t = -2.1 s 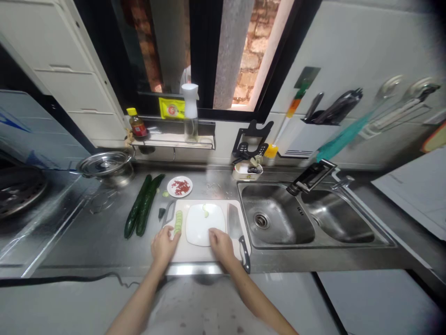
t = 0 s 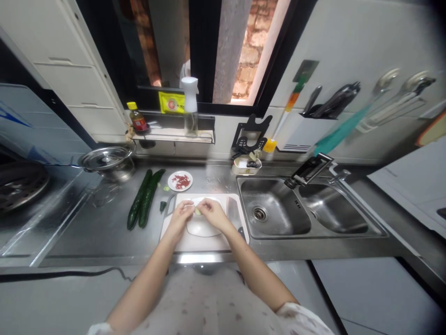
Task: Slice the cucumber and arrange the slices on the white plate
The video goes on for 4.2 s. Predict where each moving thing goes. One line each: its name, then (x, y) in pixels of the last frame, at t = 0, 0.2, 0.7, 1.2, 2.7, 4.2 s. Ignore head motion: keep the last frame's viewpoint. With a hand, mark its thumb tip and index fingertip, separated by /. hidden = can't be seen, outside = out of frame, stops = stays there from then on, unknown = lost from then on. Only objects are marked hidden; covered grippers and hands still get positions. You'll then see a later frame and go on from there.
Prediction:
cucumber slice: (197, 211) (197, 208) (198, 207) (200, 201) (204, 201) (203, 205)
left hand: (194, 206)/(192, 203) (193, 203)/(197, 206) (196, 204)/(201, 206) (200, 205)/(196, 198) (201, 203)/(200, 203) (203, 202)/(201, 202)
right hand: (200, 207)/(199, 209) (200, 202)/(198, 205) (202, 202)/(201, 204) (204, 200)/(204, 203) (211, 201)/(209, 201) (210, 202)/(211, 201)

